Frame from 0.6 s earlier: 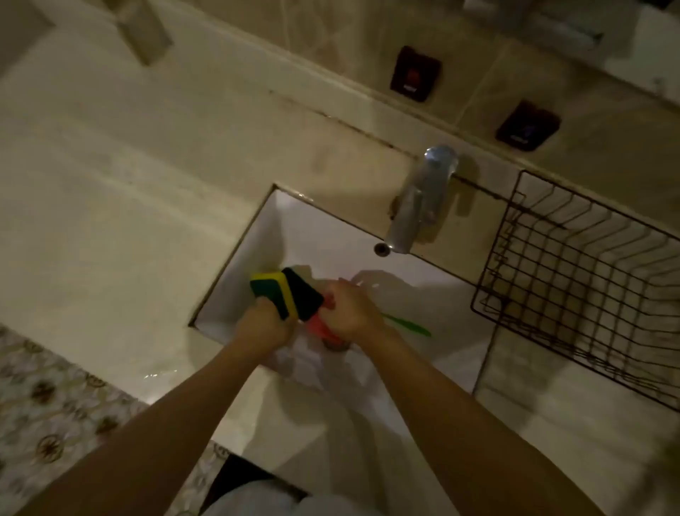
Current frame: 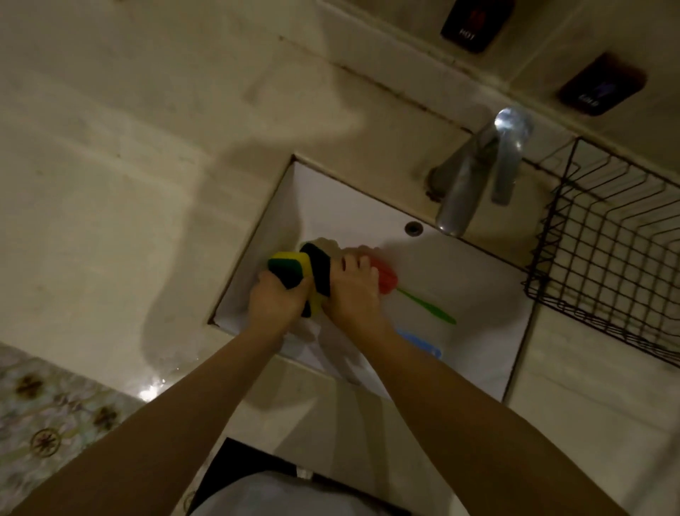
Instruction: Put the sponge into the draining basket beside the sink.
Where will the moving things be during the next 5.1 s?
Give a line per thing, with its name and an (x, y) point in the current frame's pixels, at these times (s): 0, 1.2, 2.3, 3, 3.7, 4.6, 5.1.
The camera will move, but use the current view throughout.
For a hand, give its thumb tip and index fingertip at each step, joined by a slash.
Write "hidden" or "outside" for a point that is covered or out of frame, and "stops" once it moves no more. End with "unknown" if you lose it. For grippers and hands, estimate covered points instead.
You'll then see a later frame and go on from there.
green and yellow sponge: (318, 266) (605, 239) (589, 216) (584, 211) (591, 225) stops
green and yellow sponge: (291, 279) (559, 264) (561, 293) (565, 289) (582, 250) (582, 202) (604, 207)
left hand: (312, 274)/(284, 274) (607, 302)/(567, 246) (592, 327)/(571, 278) (598, 327)/(571, 272) (579, 281)/(577, 226) (530, 273)/(527, 239) (536, 291)/(528, 254)
right hand: (331, 289)/(337, 262) (627, 272)/(639, 233) (578, 257)/(568, 210) (597, 245)/(581, 207) (614, 278)/(615, 229) (597, 231)/(613, 198) (606, 260)/(649, 214)

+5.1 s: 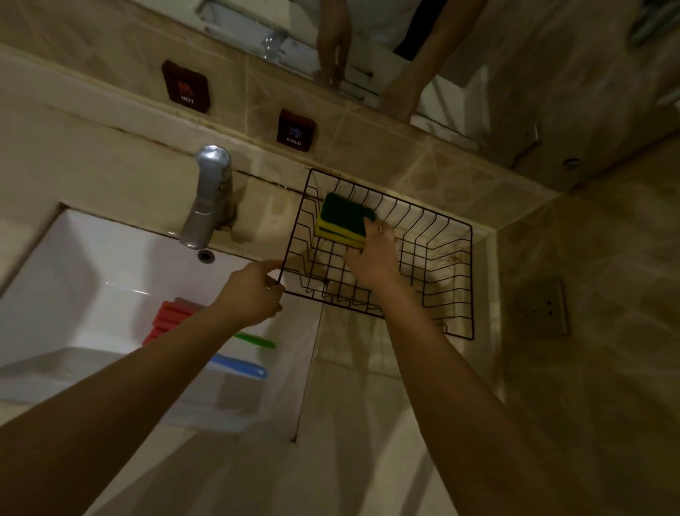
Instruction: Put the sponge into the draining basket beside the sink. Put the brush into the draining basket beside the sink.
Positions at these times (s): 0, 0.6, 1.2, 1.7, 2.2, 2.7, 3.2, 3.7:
red sponge brush with green handle: (207, 325) (187, 339) (207, 329) (216, 311) (335, 254) (356, 266) (350, 250) hidden
red sponge brush with blue handle: (207, 356) (207, 356) (196, 354) (197, 342) (259, 307) (271, 305) (305, 302) (358, 260)
left hand: (282, 284)/(280, 257) (185, 388)/(195, 383) (226, 361)/(233, 353) (227, 344)/(232, 339) (285, 313)/(296, 314) (299, 312)/(308, 311) (331, 312)/(340, 315) (337, 297)/(344, 299)
right hand: (347, 253)/(367, 216) (225, 367)/(227, 362) (233, 353)/(235, 346) (244, 340)/(243, 341) (360, 284)/(354, 288) (384, 283)/(378, 276) (357, 255)/(353, 255) (358, 261)/(354, 260)

